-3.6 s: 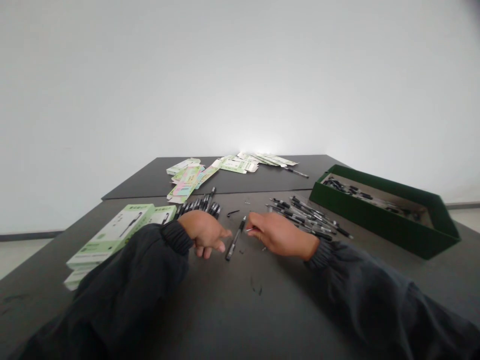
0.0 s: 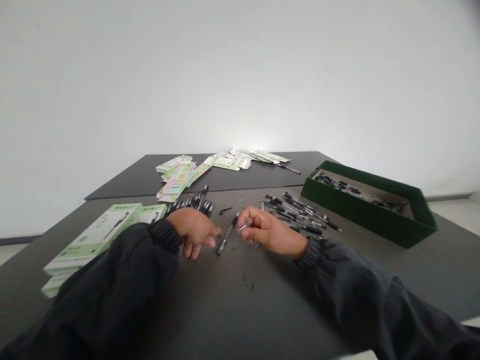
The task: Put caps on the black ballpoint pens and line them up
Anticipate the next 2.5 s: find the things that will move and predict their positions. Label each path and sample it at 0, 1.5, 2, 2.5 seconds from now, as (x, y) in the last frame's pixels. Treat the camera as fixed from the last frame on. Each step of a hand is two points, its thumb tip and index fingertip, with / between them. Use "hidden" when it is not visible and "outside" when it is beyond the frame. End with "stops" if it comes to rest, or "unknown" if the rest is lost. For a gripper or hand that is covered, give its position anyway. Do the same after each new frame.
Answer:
right hand: (240, 235)/(241, 228) (246, 220)/(248, 218) (242, 228)/(240, 228) (239, 234)/(237, 234)

